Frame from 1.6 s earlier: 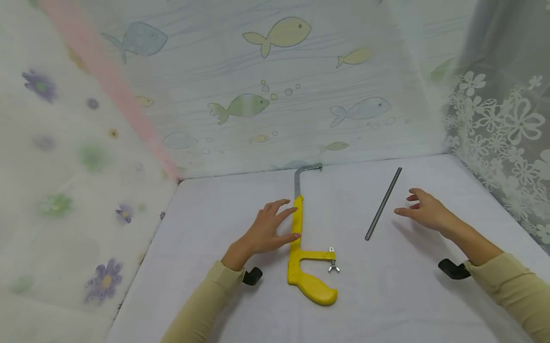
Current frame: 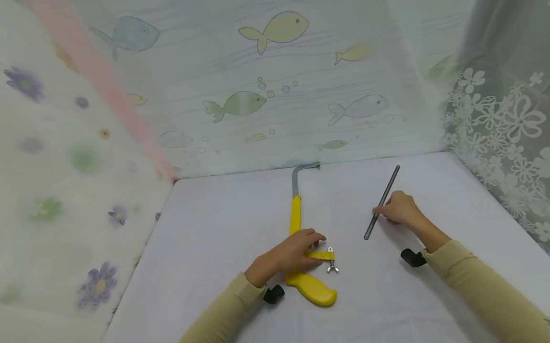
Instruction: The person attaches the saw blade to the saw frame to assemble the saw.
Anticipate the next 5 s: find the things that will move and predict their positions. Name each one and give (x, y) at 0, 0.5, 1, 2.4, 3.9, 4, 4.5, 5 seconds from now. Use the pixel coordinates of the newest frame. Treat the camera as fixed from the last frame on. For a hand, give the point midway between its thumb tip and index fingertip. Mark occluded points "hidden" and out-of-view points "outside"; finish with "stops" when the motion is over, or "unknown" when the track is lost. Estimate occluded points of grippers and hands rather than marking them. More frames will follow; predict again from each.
dark metal saw blade: (382, 202) (378, 202) (374, 206) (360, 202) (334, 204) stops
right hand: (377, 213) (377, 210) (376, 211) (359, 210) (333, 210) stops

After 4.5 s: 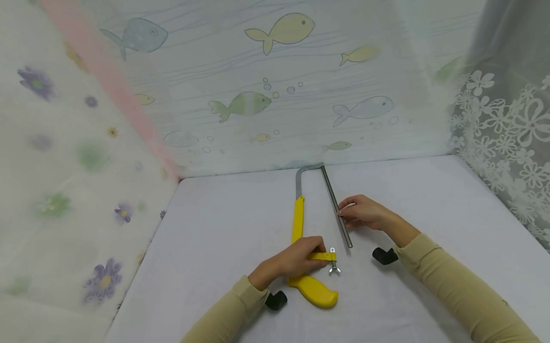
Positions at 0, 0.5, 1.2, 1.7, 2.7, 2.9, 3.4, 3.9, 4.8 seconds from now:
right hand: (336, 212) (335, 213) (330, 217) (328, 218) (332, 223) (337, 231) (340, 256) (339, 275) (338, 276)

